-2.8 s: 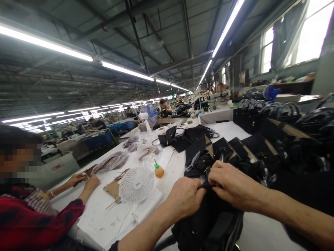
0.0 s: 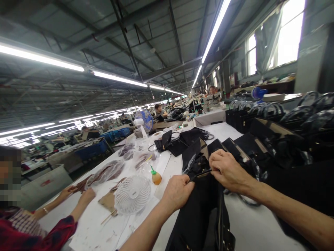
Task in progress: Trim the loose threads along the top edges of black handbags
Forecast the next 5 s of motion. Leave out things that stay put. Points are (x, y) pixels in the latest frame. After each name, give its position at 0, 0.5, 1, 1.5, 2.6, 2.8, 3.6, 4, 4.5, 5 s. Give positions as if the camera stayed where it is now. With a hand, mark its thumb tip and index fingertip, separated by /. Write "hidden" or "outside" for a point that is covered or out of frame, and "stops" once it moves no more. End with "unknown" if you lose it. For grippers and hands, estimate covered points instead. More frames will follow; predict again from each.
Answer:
black handbag: (201, 216) (201, 221) (200, 219) (200, 218) (199, 214) (199, 210) (197, 208) (197, 206) stops
left hand: (192, 184)/(188, 191) (193, 184)/(188, 191) (195, 184)/(199, 189) (197, 182)/(197, 184) (184, 182)/(192, 166) (179, 182)/(187, 166) (185, 175)/(185, 176) (184, 172)/(181, 174) (184, 169)/(182, 172) (184, 168)/(181, 171)
right hand: (213, 171)/(215, 175) (206, 184)/(201, 182) (204, 175)/(203, 178) (203, 174)/(203, 178) (212, 199)/(203, 184) (214, 198)/(205, 181) (213, 187)/(210, 176) (213, 179)/(212, 174) (209, 176)/(207, 176) (202, 171)/(205, 175)

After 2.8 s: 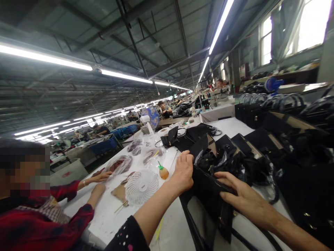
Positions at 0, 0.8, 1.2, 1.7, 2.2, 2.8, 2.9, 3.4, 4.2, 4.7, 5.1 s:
black handbag: (208, 206) (205, 203) (206, 202) (207, 201) (207, 200) (206, 199) (207, 199) (206, 200) (206, 199) (207, 200) (206, 204)
left hand: (187, 178)/(195, 162) (193, 170)/(193, 172) (192, 168)/(189, 170) (192, 164)/(189, 167) (191, 164)/(189, 167) (191, 164)/(189, 166) (191, 166)/(187, 165) (185, 165)/(184, 168) (185, 164)/(183, 167) (184, 174)/(183, 170) (186, 174)/(185, 169)
right hand: (224, 194)/(214, 177) (222, 183)/(219, 173) (223, 176)/(221, 170) (218, 172)/(216, 172) (210, 167)/(214, 172) (194, 163)/(197, 163) (192, 163)/(196, 163) (191, 163)/(194, 162) (188, 164)/(192, 164) (199, 166)/(202, 166) (196, 168)/(194, 167)

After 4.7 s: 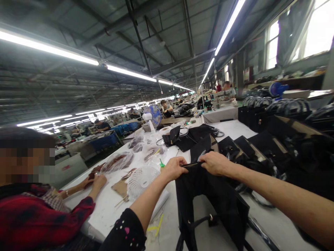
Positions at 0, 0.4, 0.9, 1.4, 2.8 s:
black handbag: (209, 199) (208, 202) (208, 202) (206, 204) (203, 204)
right hand: (202, 165)/(205, 165) (200, 167)/(197, 165) (196, 167)/(194, 168) (196, 163)/(196, 166) (193, 162)/(197, 163)

